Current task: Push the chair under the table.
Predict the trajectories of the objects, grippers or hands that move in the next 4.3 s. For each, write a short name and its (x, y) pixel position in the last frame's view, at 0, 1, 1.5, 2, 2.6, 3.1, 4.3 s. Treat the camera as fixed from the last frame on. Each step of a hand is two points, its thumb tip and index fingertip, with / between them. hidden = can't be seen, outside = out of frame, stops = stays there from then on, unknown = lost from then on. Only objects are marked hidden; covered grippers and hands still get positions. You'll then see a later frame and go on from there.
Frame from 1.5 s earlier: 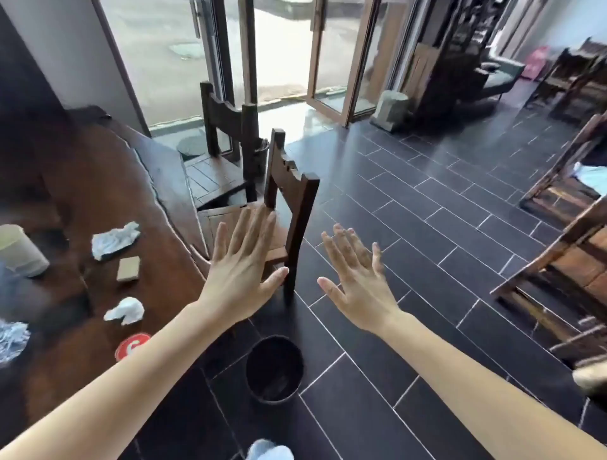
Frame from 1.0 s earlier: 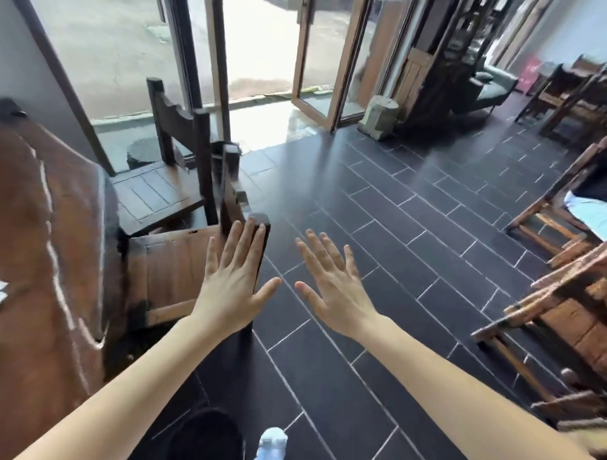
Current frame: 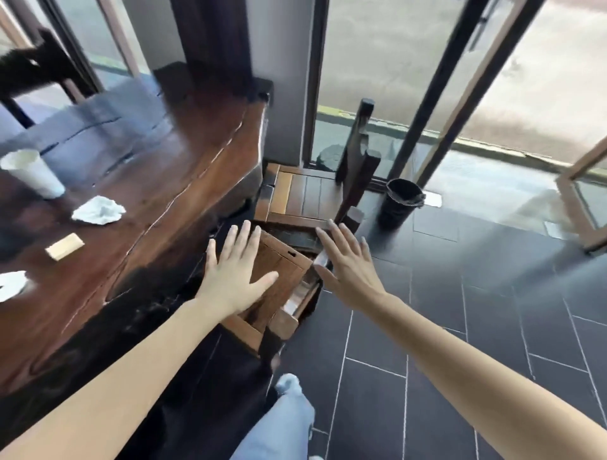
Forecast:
wooden chair with orange-brown seat: (282, 283) (282, 283) (271, 285) (271, 285) (268, 279) (257, 274) (250, 272)
left hand: (274, 267)/(255, 223) (288, 243)/(249, 230) (301, 307)/(272, 321) (294, 314)/(256, 321) (295, 300)/(284, 298) (282, 283)/(272, 282) (279, 278)/(267, 282)
right hand: (317, 263)/(319, 227) (327, 238)/(306, 221) (345, 233)/(340, 213) (350, 234)/(348, 224) (345, 222)/(341, 214) (322, 205)/(318, 197) (313, 201)/(312, 187)

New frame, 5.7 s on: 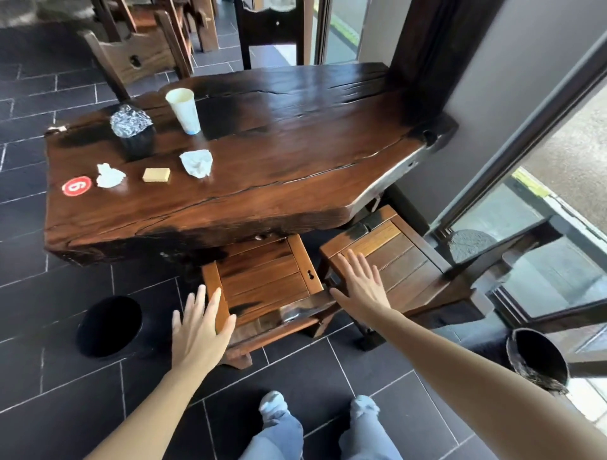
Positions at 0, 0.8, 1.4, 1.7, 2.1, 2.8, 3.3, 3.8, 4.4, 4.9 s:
wooden chair with one pale seat slat: (417, 280) (417, 280) (417, 280) (417, 280) (410, 271) (396, 269) (375, 263) (364, 260) stops
left hand: (231, 312)/(216, 285) (436, 280)/(409, 250) (476, 230)/(450, 205) (501, 261)/(462, 242) (488, 303)/(461, 290) (457, 294)/(447, 284) (419, 274)/(401, 265) (396, 265)/(378, 254) (389, 279)/(376, 261) (390, 275)/(380, 259)
right hand: (331, 286)/(340, 250) (468, 285)/(465, 244) (489, 238)/(482, 203) (521, 234)/(505, 210) (542, 241)/(539, 228) (526, 241)/(515, 232) (494, 234)/(488, 223) (476, 231)/(470, 221) stops

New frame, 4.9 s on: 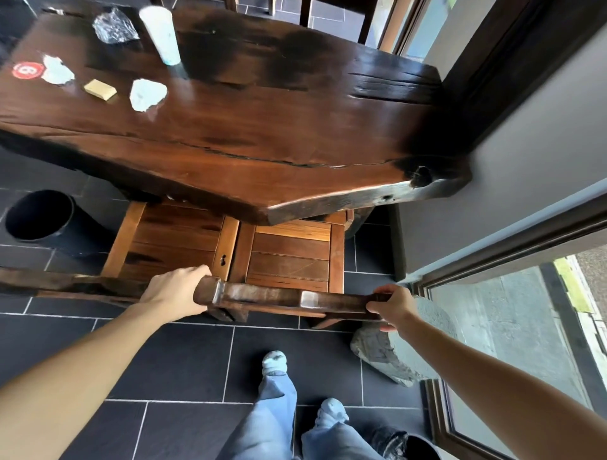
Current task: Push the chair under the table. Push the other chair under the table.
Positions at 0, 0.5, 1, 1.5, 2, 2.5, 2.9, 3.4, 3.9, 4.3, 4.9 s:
left hand: (209, 303)/(211, 280) (215, 304)/(214, 280) (208, 301)/(211, 281) (206, 303)/(210, 271) (197, 327)/(186, 290) outside outside outside outside outside outside
right hand: (367, 309)/(372, 295) (371, 304)/(375, 291) (368, 308)/(372, 295) (367, 305)/(375, 286) (316, 292)/(311, 255) (61, 351)/(29, 302) outside outside outside outside outside

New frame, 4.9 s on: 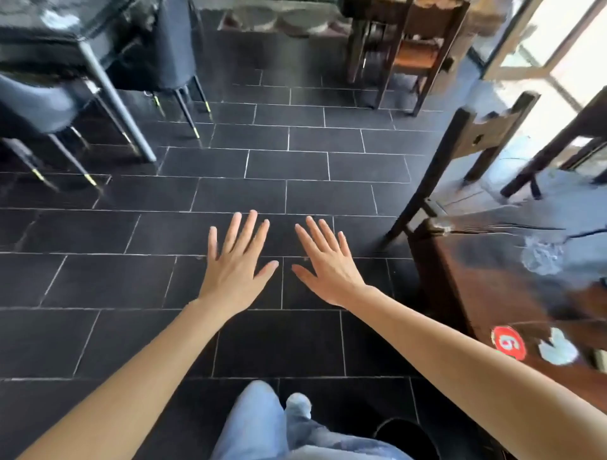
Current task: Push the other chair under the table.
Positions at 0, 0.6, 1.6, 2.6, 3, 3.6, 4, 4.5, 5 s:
wooden chair with black-edged reddish seat: (465, 175) (465, 175) (465, 175) (481, 178) (479, 182) (476, 188) (476, 189) (490, 197) (500, 204)
left hand: (275, 256)/(264, 215) (308, 99)/(313, 74) (493, 50)/(514, 38) (520, 95)/(536, 104) (517, 98)/(531, 103) (524, 104)/(538, 110) (529, 103)/(535, 114) (555, 117)/(564, 125) (581, 127)/(591, 135)
right hand: (295, 262)/(299, 222) (323, 117)/(338, 97) (490, 83)/(514, 83) (473, 115)/(470, 126) (466, 119)/(469, 125) (468, 125)/(466, 131) (472, 125)/(472, 126) (494, 123)/(494, 123) (512, 125)/(512, 124)

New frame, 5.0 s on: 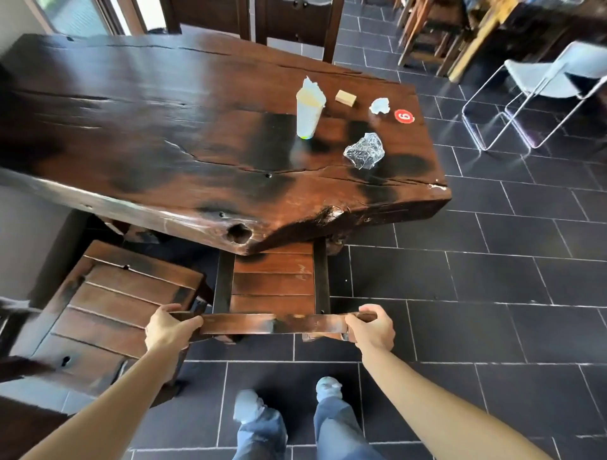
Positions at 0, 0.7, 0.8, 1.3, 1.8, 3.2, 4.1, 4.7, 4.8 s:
dark wooden chair with knotted seat: (95, 332) (95, 332) (95, 332) (95, 332) (95, 332) (102, 334) (107, 316) (116, 306) (116, 305)
left hand: (203, 318)/(183, 308) (203, 320)/(176, 305) (204, 319)/(173, 304) (210, 311)/(183, 293) (138, 361)/(93, 316) outside outside outside outside
right hand: (347, 315)/(358, 308) (346, 318)/(361, 309) (346, 317)/(361, 309) (329, 304)/(336, 288) (208, 330)/(210, 292) outside (10, 404)/(35, 394) (50, 374)/(65, 367) (53, 378)/(64, 369)

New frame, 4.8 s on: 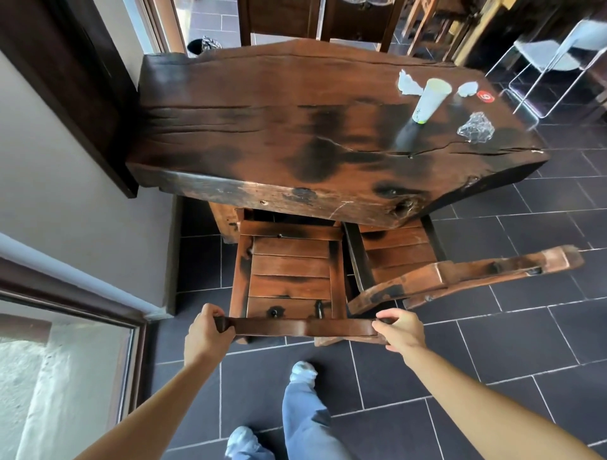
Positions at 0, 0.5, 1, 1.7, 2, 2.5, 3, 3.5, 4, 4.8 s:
wooden chair with black-edged reddish seat: (406, 263) (406, 263) (406, 263) (406, 263) (406, 263) (406, 263) (414, 260) (421, 261) (439, 265) (446, 267)
dark wooden chair with knotted seat: (289, 289) (295, 287) (298, 284) (300, 286) (301, 284) (307, 281) stops
left hand: (231, 329)/(224, 319) (245, 323)/(238, 313) (256, 318)/(246, 309) (259, 320)/(245, 309) (265, 310)/(250, 310) (402, 272)/(386, 251) (451, 288)/(449, 262) (436, 288)/(441, 259) (452, 301)/(452, 276) (260, 332)/(271, 297)
right hand: (374, 323)/(375, 316) (383, 313)/(391, 304) (384, 304)/(400, 309) (400, 259)/(403, 283) (402, 298)/(398, 291) (484, 267)/(475, 287) (505, 243)/(503, 260) (487, 256)/(488, 264) (500, 267)/(494, 282) (404, 314)/(377, 316)

